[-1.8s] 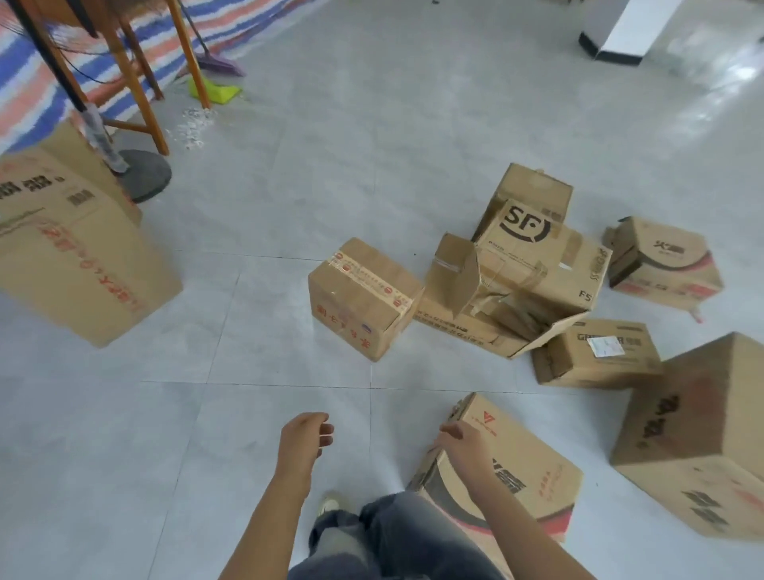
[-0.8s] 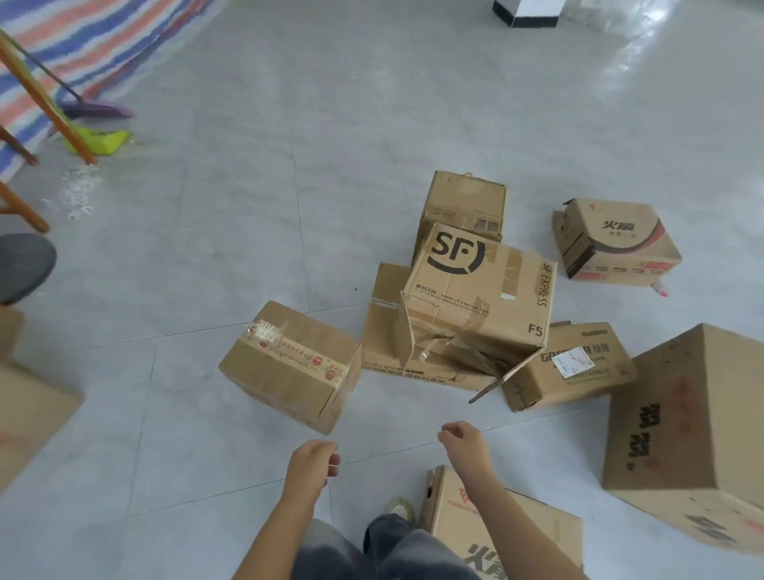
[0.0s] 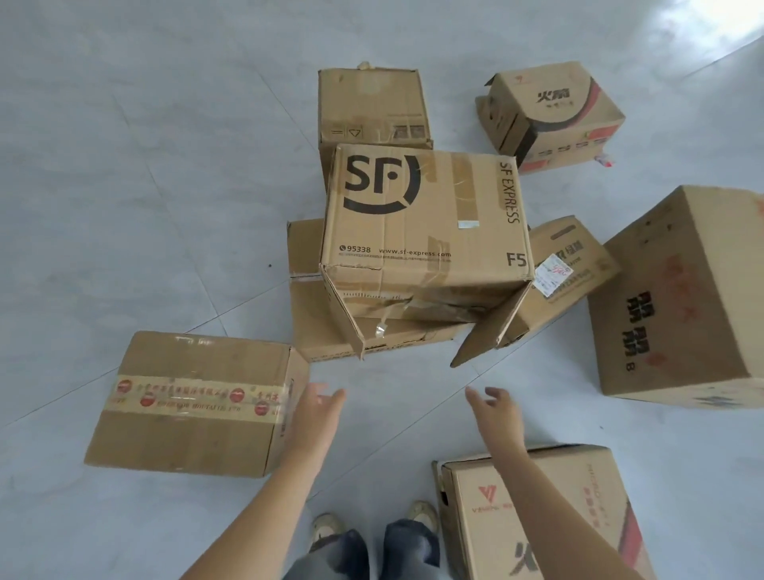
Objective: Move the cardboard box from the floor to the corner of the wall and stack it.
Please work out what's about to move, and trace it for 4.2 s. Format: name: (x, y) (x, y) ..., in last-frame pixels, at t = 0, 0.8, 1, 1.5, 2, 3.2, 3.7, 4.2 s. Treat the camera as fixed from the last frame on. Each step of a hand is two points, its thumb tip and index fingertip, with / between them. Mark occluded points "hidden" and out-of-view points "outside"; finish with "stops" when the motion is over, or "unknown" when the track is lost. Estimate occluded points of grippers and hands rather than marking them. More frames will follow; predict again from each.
SF Express cardboard box: (426, 239) (425, 231) (428, 241) (504, 420) (586, 490) hidden hidden hidden
left hand: (342, 390)/(332, 393) (331, 335)/(332, 339) (332, 317)/(332, 328) (383, 219)/(385, 238) (583, 248)/(558, 261) unknown
right hand: (468, 387)/(485, 387) (529, 349)/(529, 350) (558, 337)/(559, 341) outside outside unknown

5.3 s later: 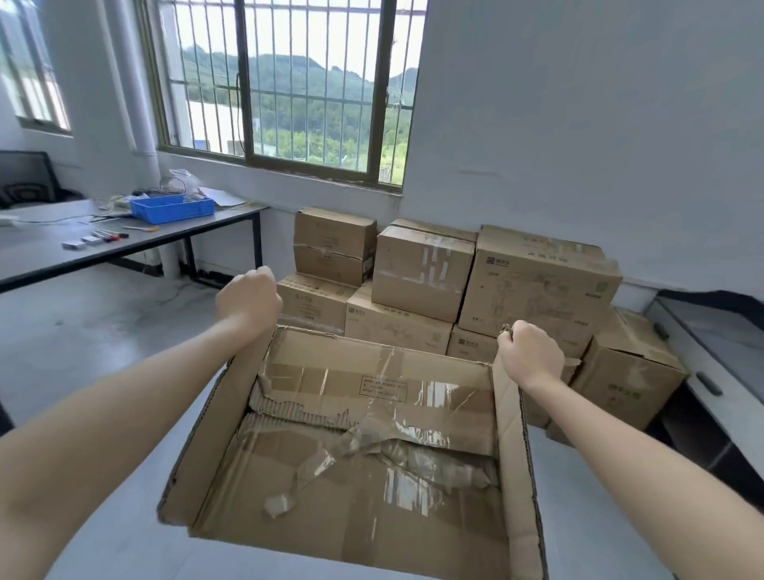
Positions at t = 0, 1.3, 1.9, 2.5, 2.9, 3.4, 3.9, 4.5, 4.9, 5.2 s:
SF Express cardboard box: (364, 448) (404, 224) (435, 207) (436, 217) (434, 222) (438, 221) (440, 220) (440, 220) hidden hidden
left hand: (255, 287)/(261, 290) (370, 132)/(366, 127) (399, 129)/(399, 128) (412, 172)/(409, 172) (409, 191)/(403, 171) (413, 189)/(408, 171) (420, 193)/(418, 189) (453, 278)/(454, 282) (521, 299)/(522, 304) (588, 349)/(592, 354)
right hand: (514, 330)/(519, 348) (486, 148)/(487, 158) (486, 137)/(483, 145) (461, 178)/(467, 177) (458, 196)/(471, 181) (461, 196)/(474, 181) (464, 205)/(476, 200) (484, 294)/(493, 301) (558, 325)/(567, 336) (588, 381)/(593, 397)

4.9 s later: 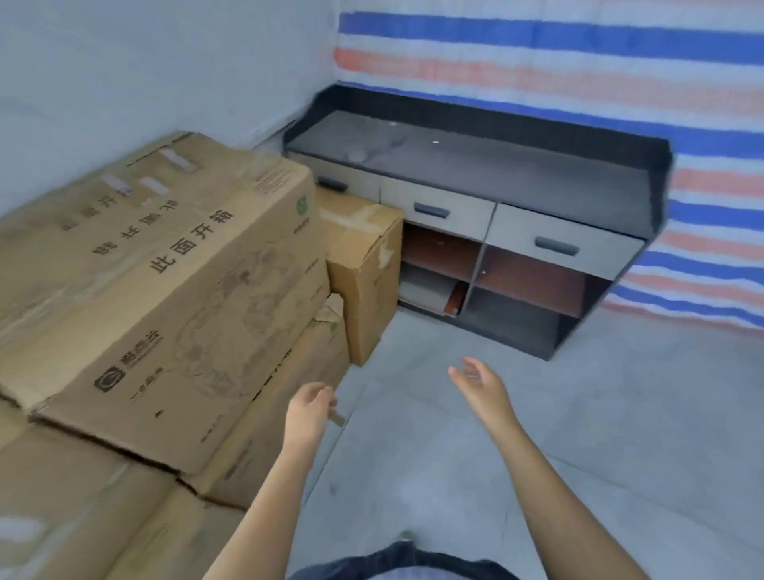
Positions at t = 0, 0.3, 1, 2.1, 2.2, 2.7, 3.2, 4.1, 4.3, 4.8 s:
left hand: (325, 391)/(329, 387) (533, 363)/(538, 361) outside outside outside outside unknown
right hand: (449, 370)/(459, 361) (658, 434)/(664, 436) outside outside outside outside unknown

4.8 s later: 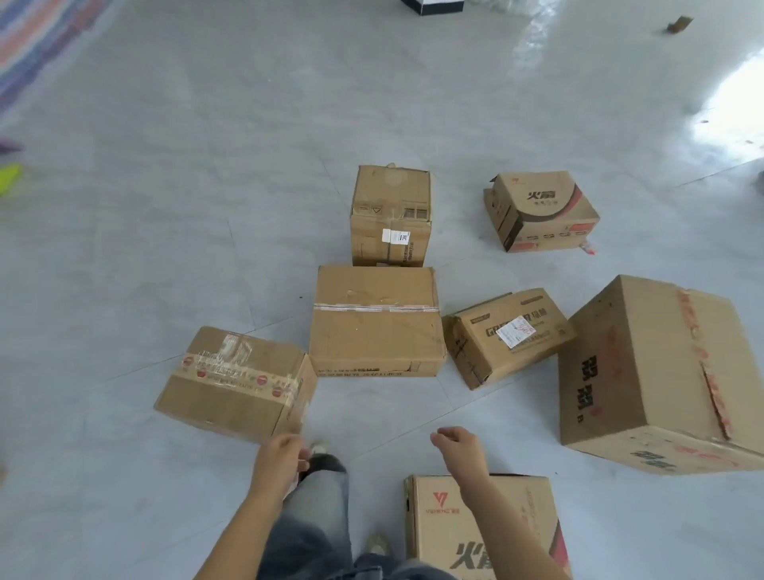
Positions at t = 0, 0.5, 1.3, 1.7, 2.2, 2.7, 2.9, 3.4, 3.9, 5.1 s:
long cardboard box with computer drawing: (376, 321) (376, 321) (376, 321) (378, 320) (387, 314) (406, 316) (421, 309) (482, 261) (580, 342) hidden
left hand: (299, 437)/(308, 443) (304, 288)/(310, 289) (342, 330)/(334, 326) (336, 330)/(319, 322) (330, 315)/(321, 316) (330, 243)/(328, 237) (344, 220)/(337, 220) (411, 148)/(401, 131) (545, 161)/(542, 152) unknown
right hand: (433, 434)/(435, 431) (431, 321)/(435, 324) (437, 341)/(443, 343) (430, 348)/(447, 340) (448, 331)/(456, 331) (494, 261)/(502, 261) (519, 248)/(529, 253) (636, 219)/(680, 233) outside unknown

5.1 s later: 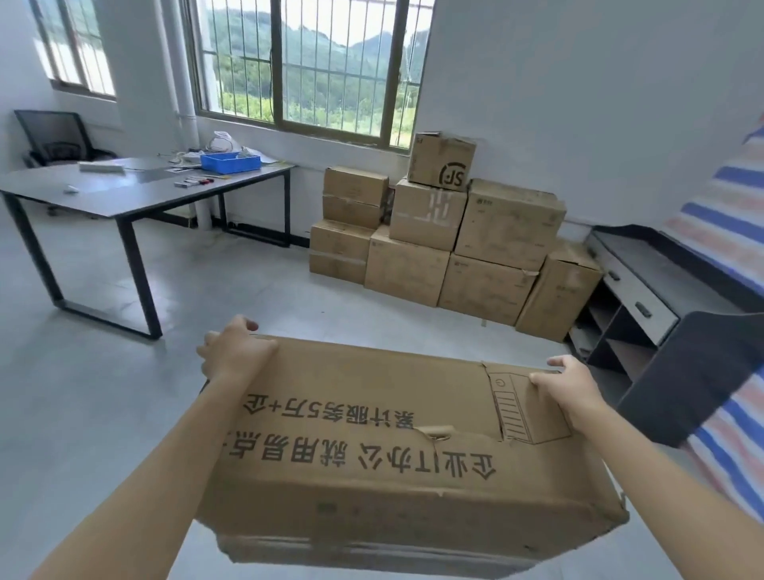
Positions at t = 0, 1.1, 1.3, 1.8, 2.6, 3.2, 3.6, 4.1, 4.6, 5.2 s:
long cardboard box with computer drawing: (406, 448) (428, 266) (402, 252) (371, 220) (359, 201) (325, 181) (329, 173) (348, 171) stops
left hand: (266, 341)/(251, 326) (359, 237)/(350, 235) (335, 227)/(327, 226) (319, 201)/(312, 202) (314, 182)/(310, 185) (288, 166)/(286, 168) (295, 156)/(294, 158) (319, 158)/(319, 159) (325, 173)/(313, 172) (327, 172)/(318, 171)
right hand: (529, 377)/(542, 363) (479, 264)/(489, 261) (448, 245)/(455, 243) (414, 218)/(421, 218) (388, 203)/(392, 203) (359, 187)/(364, 187) (360, 178)/(364, 178) (375, 179)/(381, 179) (377, 183)/(381, 190) (378, 181)/(383, 190)

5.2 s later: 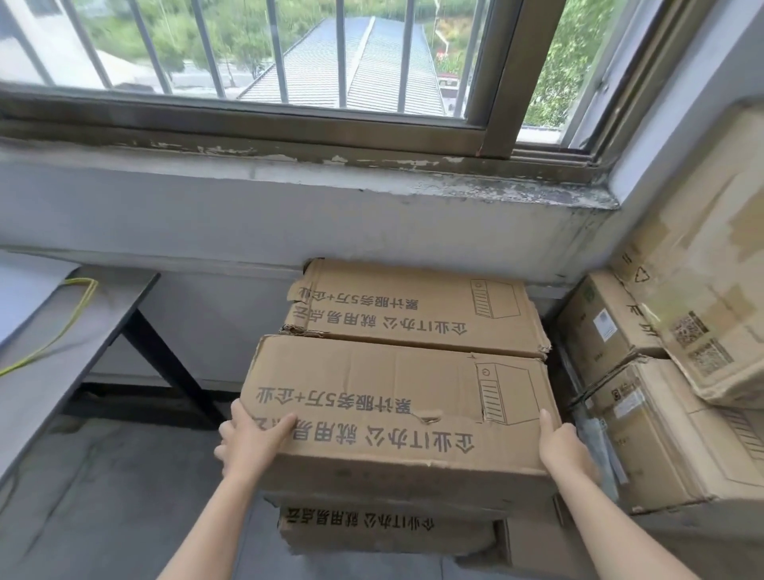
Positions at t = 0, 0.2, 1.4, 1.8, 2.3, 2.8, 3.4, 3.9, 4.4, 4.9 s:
long cardboard box with computer drawing: (400, 413) (390, 421) (408, 482) hidden hidden hidden hidden hidden hidden hidden
left hand: (293, 415)/(246, 405) (290, 418)/(240, 416) outside unknown
right hand: (549, 410)/(568, 433) (541, 420)/(567, 421) outside unknown

